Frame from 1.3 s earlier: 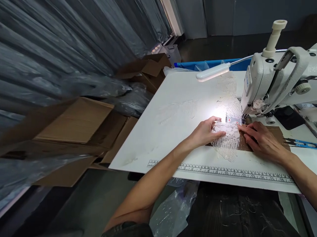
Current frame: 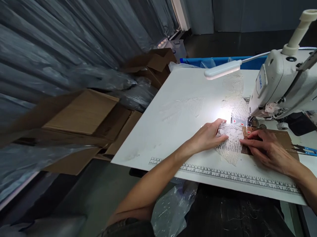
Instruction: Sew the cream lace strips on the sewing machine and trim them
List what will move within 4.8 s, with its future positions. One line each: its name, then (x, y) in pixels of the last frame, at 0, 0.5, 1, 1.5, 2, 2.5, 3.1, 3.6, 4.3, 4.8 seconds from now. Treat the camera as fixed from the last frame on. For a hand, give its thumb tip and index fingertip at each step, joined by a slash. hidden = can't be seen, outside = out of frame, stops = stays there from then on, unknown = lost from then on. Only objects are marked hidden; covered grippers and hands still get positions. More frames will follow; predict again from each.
cream lace strip: (232, 132) (232, 131) (236, 131) (239, 127) (239, 123) (239, 120) (239, 117) (238, 112) (240, 120) (241, 116)
left hand: (226, 137)/(226, 123) (228, 137)/(225, 122) (238, 144)/(237, 135) (245, 139)/(243, 127) (245, 136)/(245, 125) (245, 135)/(246, 126) (246, 136)/(243, 132) (247, 131)/(244, 125) (236, 111)/(240, 105) (244, 138)/(240, 139)
right hand: (251, 146)/(239, 141) (249, 147)/(237, 142) (249, 147)/(239, 143) (253, 143)/(243, 139) (254, 142)/(243, 137) (253, 140)/(244, 137) (255, 139)/(245, 135) (253, 134)/(247, 128) unknown

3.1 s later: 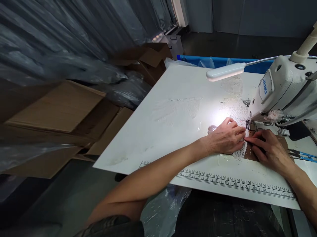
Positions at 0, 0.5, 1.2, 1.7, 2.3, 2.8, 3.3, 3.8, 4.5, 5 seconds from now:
cream lace strip: (239, 120) (238, 115) (239, 124) (242, 121) (242, 120) (241, 120) (242, 120) (241, 120) (237, 114) (236, 111)
left hand: (245, 140)/(242, 136) (246, 134)/(243, 128) (235, 114)/(240, 108) (243, 142)/(238, 143) (244, 139)/(240, 141) (242, 143)/(240, 144) (241, 142)/(240, 145) (238, 151)/(240, 147) (239, 149)/(241, 141) (239, 148)/(244, 134)
right hand: (254, 143)/(244, 139) (252, 138)/(246, 131) unknown

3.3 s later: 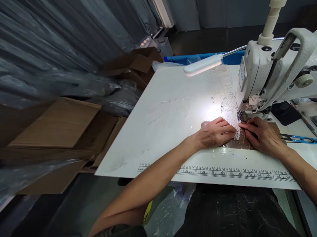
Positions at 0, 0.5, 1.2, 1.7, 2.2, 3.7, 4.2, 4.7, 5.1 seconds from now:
cream lace strip: (230, 112) (229, 111) (225, 106) (224, 104) (223, 102) (225, 101) (222, 101) stops
left hand: (233, 133)/(232, 136) (230, 142)/(232, 138) (231, 140)/(233, 133) (231, 139)/(235, 126) (234, 136)/(234, 123) (235, 127)/(227, 104) (192, 129)/(184, 114) (191, 137)/(190, 127) (189, 134)/(182, 119)

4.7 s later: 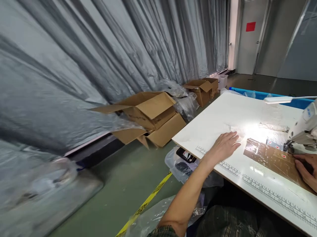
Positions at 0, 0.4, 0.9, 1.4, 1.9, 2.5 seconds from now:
cream lace strip: (273, 126) (273, 126) (274, 123) (260, 151) (256, 153) (266, 162)
left hand: (239, 144)/(238, 137) (238, 141)/(233, 129) (277, 121)/(271, 121) (262, 172)/(255, 173) (253, 126)/(252, 116) (268, 185)/(264, 184)
right hand: (295, 159)/(293, 158) (296, 159)/(290, 156) (298, 160)/(290, 157) (262, 135)/(258, 130) (255, 176)/(242, 173) (265, 136)/(260, 130)

